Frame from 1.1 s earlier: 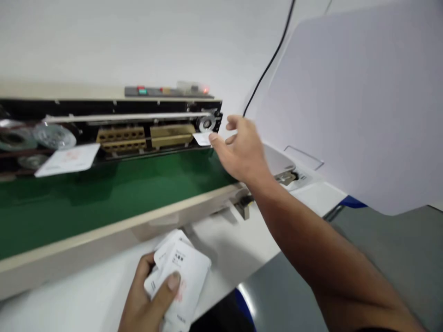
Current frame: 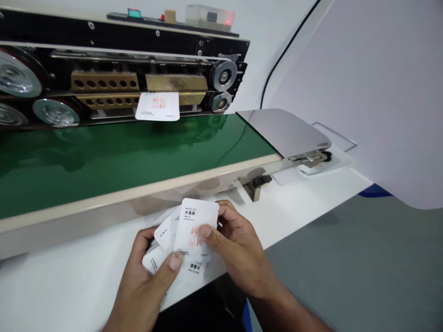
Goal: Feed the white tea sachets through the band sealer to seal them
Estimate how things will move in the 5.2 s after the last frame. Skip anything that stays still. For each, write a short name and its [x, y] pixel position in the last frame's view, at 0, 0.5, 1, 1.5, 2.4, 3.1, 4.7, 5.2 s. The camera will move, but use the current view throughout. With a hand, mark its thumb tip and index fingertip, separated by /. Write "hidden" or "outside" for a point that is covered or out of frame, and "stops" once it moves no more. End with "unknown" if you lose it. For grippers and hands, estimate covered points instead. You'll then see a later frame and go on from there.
white tea sachet: [197, 230] [215, 219] [274, 100] [222, 100] [177, 101] [177, 101] hidden hidden
white tea sachet: hidden [188, 254] [186, 253] [183, 252] [190, 247] [180, 245] [307, 189] [263, 96]
right hand: [201, 226]/[203, 220] [228, 207]/[220, 209] [289, 91]/[294, 82] [232, 91]/[237, 90] [203, 228]/[205, 206] [206, 257]/[197, 233] [302, 167]/[294, 176] [268, 81]/[270, 86]

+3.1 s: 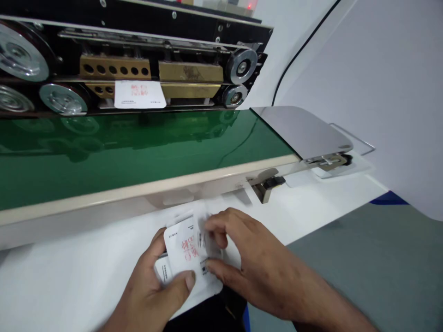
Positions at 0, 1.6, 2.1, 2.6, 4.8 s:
stack of white tea sachets: [186, 263] hidden hidden [183, 251] hidden
white tea sachet: [188, 247] [340, 198] [283, 92] [245, 91] [85, 95]
white tea sachet: hidden hidden hidden [185, 246] [257, 222]
right hand: [214, 261]/[206, 235] [329, 173]/[316, 182] [291, 76]/[292, 80] [264, 73]/[278, 65] [256, 224]/[243, 209]

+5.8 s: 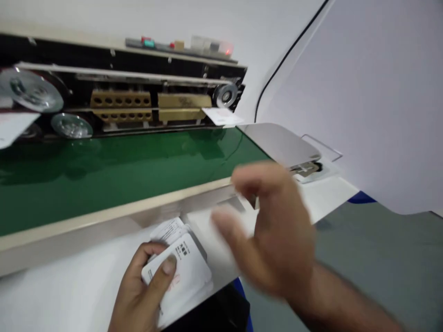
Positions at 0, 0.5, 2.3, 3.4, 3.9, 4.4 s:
stack of white tea sachets: [176, 267] [181, 276] [185, 271] [184, 262] [187, 268] [191, 274]
white tea sachet: [178, 274] [193, 245] [227, 116] stops
white tea sachet: hidden hidden [187, 274] [196, 257] [261, 130] [223, 117]
left hand: [173, 251]/[166, 255] [190, 268]/[181, 249] [182, 258]/[173, 260] [195, 269]/[185, 258] unknown
right hand: [213, 200]/[224, 171] [207, 244]/[210, 221] [231, 163]/[244, 139] [203, 257]/[213, 221] [274, 122]/[273, 113] [237, 116]/[242, 108]

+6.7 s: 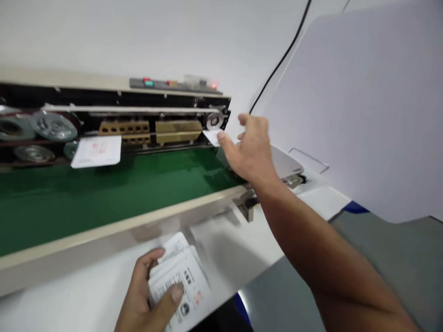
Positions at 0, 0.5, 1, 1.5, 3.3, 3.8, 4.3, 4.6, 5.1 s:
stack of white tea sachets: [177, 281] [168, 273] [172, 275] [168, 284] hidden hidden [169, 277] [159, 276] [156, 283]
white tea sachet: [213, 137] [13, 158] [13, 158] [13, 158] [13, 158] [13, 158] [13, 158] hidden hidden
white tea sachet: [181, 290] [179, 273] [223, 238] [196, 258] hidden [246, 138] [207, 139] stops
white tea sachet: hidden hidden [176, 282] [169, 295] hidden hidden [172, 282] [169, 277] [176, 281]
left hand: [177, 274]/[162, 251] [156, 264]/[153, 260] [167, 265]/[158, 262] [169, 268]/[158, 265] unknown
right hand: [221, 141]/[232, 125] [183, 279]/[195, 236] [230, 249]/[243, 226] [191, 272]/[195, 235] unknown

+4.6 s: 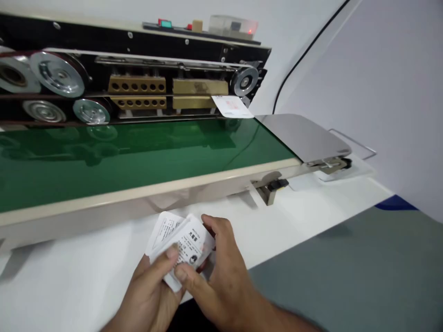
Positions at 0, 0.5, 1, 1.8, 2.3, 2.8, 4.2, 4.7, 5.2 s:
stack of white tea sachets: [176, 247] [173, 252] [166, 252] hidden hidden [176, 253] [170, 254] hidden hidden
white tea sachet: [186, 249] [193, 253] [199, 250] [275, 213] [275, 108] [257, 102] stops
white tea sachet: hidden hidden hidden hidden hidden hidden [213, 249] [292, 124] [243, 105]
right hand: [186, 269]/[204, 222] [200, 251]/[212, 219] [199, 271]/[207, 238] [282, 187]/[273, 203] [280, 91]/[282, 100] [296, 99]/[299, 102] [212, 259]/[220, 225] [301, 114]/[303, 105] [258, 94]/[265, 92]

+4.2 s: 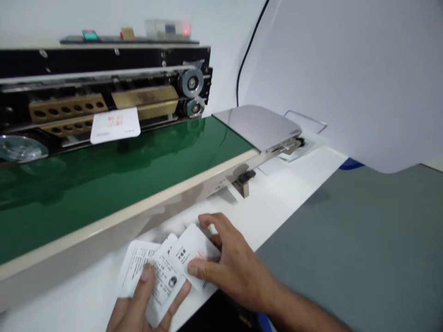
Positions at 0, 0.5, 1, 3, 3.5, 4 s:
stack of white tea sachets: [152, 275] hidden hidden hidden hidden [161, 259]
white tea sachet: [197, 255] [243, 116] [198, 105] [81, 134] stops
white tea sachet: hidden hidden hidden [193, 244] [235, 103] [200, 100]
right hand: [193, 268]/[197, 229] [244, 106]/[245, 98] [202, 94]/[211, 91] [208, 241]/[205, 231] [242, 99]/[264, 73] [209, 95]/[216, 84]

